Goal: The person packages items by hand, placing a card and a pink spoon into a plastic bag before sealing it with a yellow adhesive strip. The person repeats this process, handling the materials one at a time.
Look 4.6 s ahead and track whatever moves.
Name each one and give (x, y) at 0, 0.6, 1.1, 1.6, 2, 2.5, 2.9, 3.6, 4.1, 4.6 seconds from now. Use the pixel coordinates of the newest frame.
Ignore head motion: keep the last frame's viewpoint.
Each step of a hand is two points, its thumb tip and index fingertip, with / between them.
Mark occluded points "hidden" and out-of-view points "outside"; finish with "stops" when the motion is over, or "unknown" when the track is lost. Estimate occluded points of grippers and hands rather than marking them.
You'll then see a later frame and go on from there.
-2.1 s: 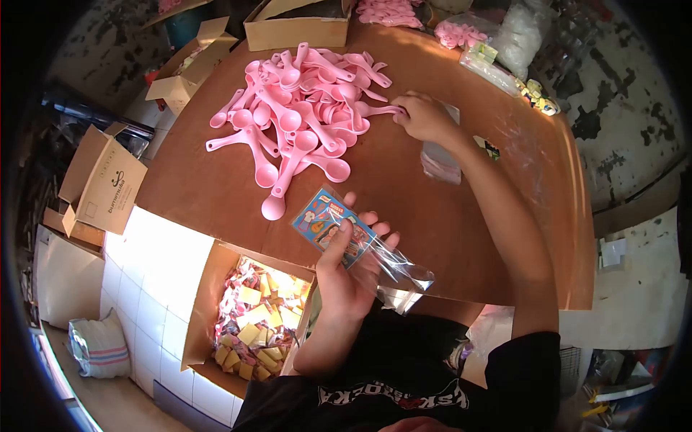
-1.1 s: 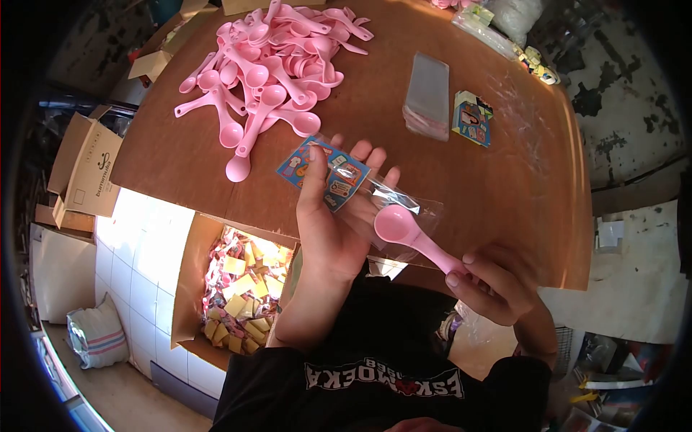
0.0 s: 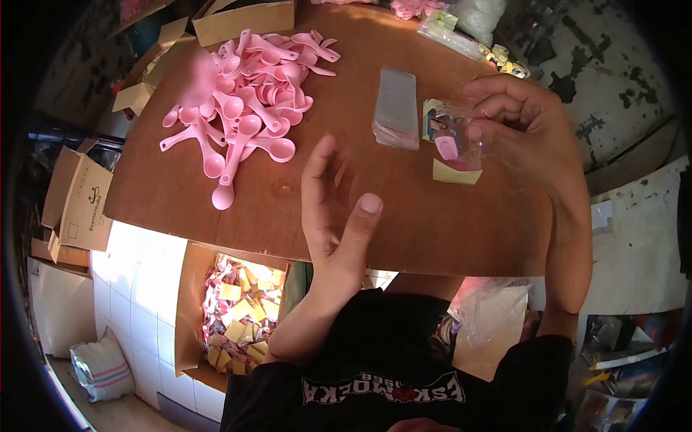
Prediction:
pink plastic spoon: (450, 152) (407, 205) (408, 197) (410, 189) (411, 184) (406, 177) (406, 178) (408, 181) hidden hidden
clear plastic bag: (456, 140) (436, 208) (449, 212) (425, 167) (425, 171) (420, 182) (418, 190) (422, 199) hidden hidden
blue printed card with yellow back: (456, 173) hidden hidden (405, 211) (414, 205) (408, 209) (410, 218) (411, 223) hidden hidden
clear plastic bag: hidden hidden hidden hidden hidden hidden hidden hidden (413, 104) (399, 105)
left hand: (372, 199)/(328, 137) (428, 194)/(434, 173) (434, 204)/(449, 180) (387, 163)/(381, 132) (408, 167)/(413, 153) (404, 162)/(413, 149) (397, 166)/(405, 154) (413, 193)/(418, 172) (284, 296)/(291, 280) (337, 335)/(352, 316)
right hand: (478, 123)/(472, 91) (463, 185)/(469, 169) (484, 178)/(483, 169) (524, 138)/(528, 134) (439, 181)/(433, 159) (448, 175)/(444, 161) (456, 177)/(449, 163) (450, 204)/(448, 187) (443, 178)/(439, 163) (403, 118)/(401, 119)

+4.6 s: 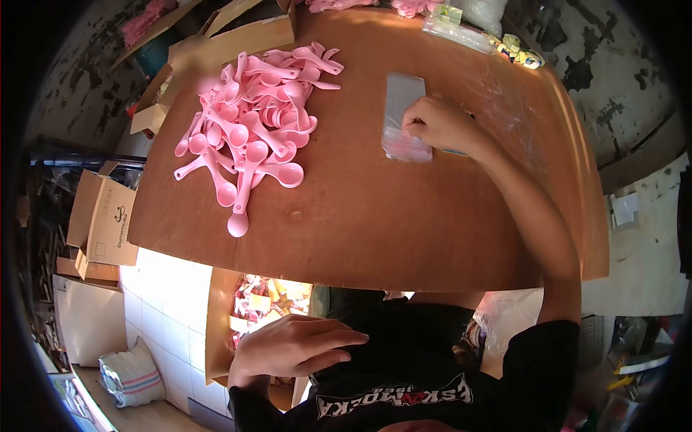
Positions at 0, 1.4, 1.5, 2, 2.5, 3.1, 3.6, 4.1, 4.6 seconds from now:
clear plastic bag: (405, 117) (376, 205) (370, 205) (373, 212) (372, 208) (394, 214) (401, 224) (398, 214) (409, 229)
blue printed card with yellow back: hidden (463, 136) (468, 141) (466, 243) (438, 246) (424, 246) (410, 232) (405, 225) (401, 227)
left hand: (348, 359)/(362, 341) (381, 200)/(371, 172) (383, 202)/(364, 170) (390, 217)/(362, 176) (400, 222)/(357, 175) (426, 238)/(395, 183) (421, 237)/(394, 196) (433, 250)/(403, 217) (432, 261)/(420, 215)
right hand: (413, 129)/(411, 129) (471, 143)/(487, 145) (479, 141)/(488, 145) (484, 253)/(492, 234) (463, 258)/(470, 239) (453, 255)/(457, 232) (447, 256)/(452, 234) (442, 261)/(448, 250) (432, 259)/(427, 245)

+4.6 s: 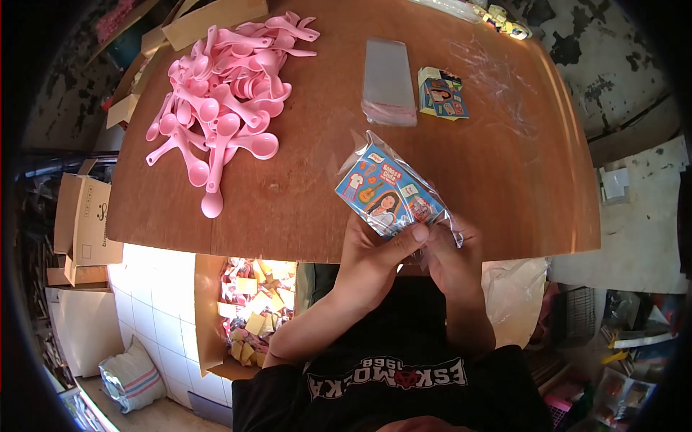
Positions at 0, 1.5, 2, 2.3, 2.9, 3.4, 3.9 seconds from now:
clear plastic bag: (398, 194) (361, 218) (292, 217) (296, 212) (297, 209) (308, 181) (356, 195)
blue printed card with yellow back: (387, 194) (348, 215) (274, 193) (276, 188) (275, 189) (277, 165) (323, 168)
pink plastic spoon: hidden hidden (262, 60) (262, 60) (294, 62) (405, 213) (382, 217)
left hand: (424, 230)/(408, 180) (377, 233)/(386, 185) (276, 199)/(298, 164) (282, 196)/(300, 161) (283, 196)/(294, 161) (279, 153)/(288, 135) (332, 161)/(355, 146)
right hand: (423, 228)/(417, 213) (379, 240)/(385, 222) (414, 277)/(408, 274) (345, 84)/(342, 66) (336, 57)/(332, 50) (476, 225)/(474, 222) (445, 235)/(437, 239)

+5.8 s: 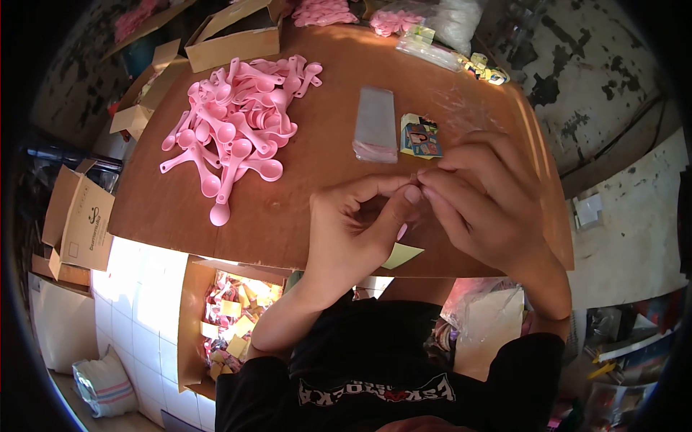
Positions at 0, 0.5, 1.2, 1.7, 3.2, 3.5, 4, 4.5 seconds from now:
clear plastic bag: (413, 221) (411, 218) (371, 214) (379, 189) (370, 213) (324, 292) hidden hidden
blue printed card with yellow back: (401, 255) (401, 248) (364, 238) (377, 222) (370, 233) (315, 301) hidden hidden
pink plastic spoon: (402, 230) (401, 225) (358, 221) (372, 200) (355, 199) hidden hidden hidden
left hand: (414, 195)/(418, 186) (392, 211)/(403, 187) (341, 209)/(343, 181) (359, 185)/(353, 155) (362, 218)/(357, 197) (307, 296)/(312, 278) (254, 402)/(265, 393) outside
right hand: (442, 189)/(443, 177) (438, 184)/(435, 177) (501, 127)/(502, 123) (401, 203)/(393, 183) (395, 214)/(393, 193) (394, 218)/(389, 190) (381, 140)/(382, 138) (385, 138)/(384, 139)

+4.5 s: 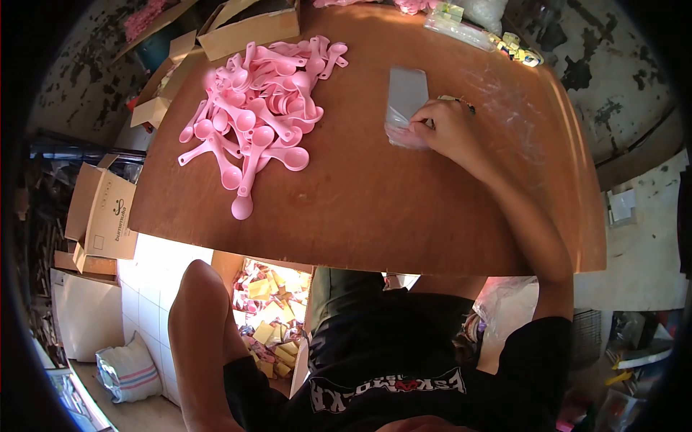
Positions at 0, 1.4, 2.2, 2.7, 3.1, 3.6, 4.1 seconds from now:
clear plastic bag: (407, 109) (366, 198) (360, 192) (357, 190) (358, 194) (379, 200) (391, 207)
blue printed card with yellow back: hidden (458, 126) (440, 215) (437, 215) (421, 223) (415, 221) (401, 212)
left hand: outside (389, 201)/(386, 172) (380, 193)/(371, 165) (380, 195)/(372, 166) (385, 195)/(374, 165) (398, 202)/(385, 165) (415, 212)/(420, 193)
right hand: (420, 123)/(419, 124) (487, 136)/(485, 125) (455, 253)/(459, 242) (446, 257)/(452, 247) (436, 262)/(440, 252) (431, 258)/(435, 247) (437, 250)/(447, 228)

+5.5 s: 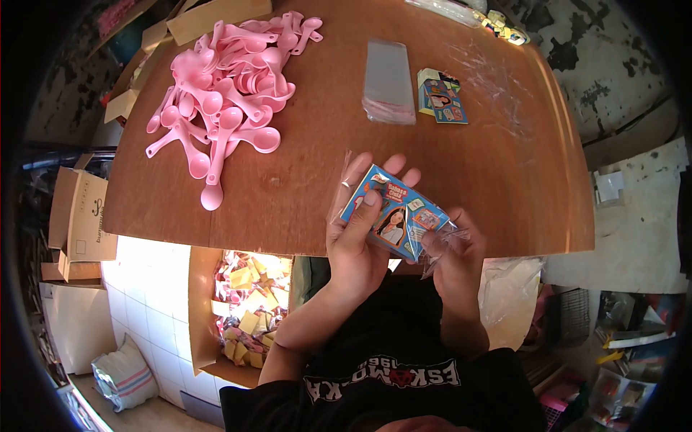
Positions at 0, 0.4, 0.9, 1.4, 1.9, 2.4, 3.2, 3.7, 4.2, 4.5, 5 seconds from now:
clear plastic bag: (398, 214) (381, 208) (397, 203) (374, 218) (327, 199) (332, 199) (340, 202) (326, 174) (343, 175) (357, 179) (374, 180)
blue printed card with yellow back: (394, 213) (384, 208) (387, 192) (359, 188) (308, 184) (314, 180) (313, 182) (282, 154) (301, 157) (310, 161) (347, 160)
pink plastic spoon: hidden hidden hidden hidden (262, 34) (295, 32) (326, 18) (400, 158) (370, 233) (335, 208) (321, 189)
left hand: (374, 194)/(373, 154) (382, 196)/(361, 141) (413, 213)/(413, 163) (360, 186)/(386, 163) (309, 182)/(326, 150) (321, 180)/(333, 147) (320, 180)/(330, 148) (275, 136)/(290, 121) (296, 137)/(303, 122) (307, 140)/(322, 127) (325, 135)/(369, 129)
right hand: (427, 230)/(429, 212) (414, 236)/(414, 217) (412, 232)/(415, 217) (417, 264)/(414, 265) (412, 153)/(404, 140) (309, 37)/(320, 32) outside/(350, 4) (492, 181)/(493, 158) (463, 238)/(471, 219) (445, 230)/(445, 217) (448, 203)/(449, 192)

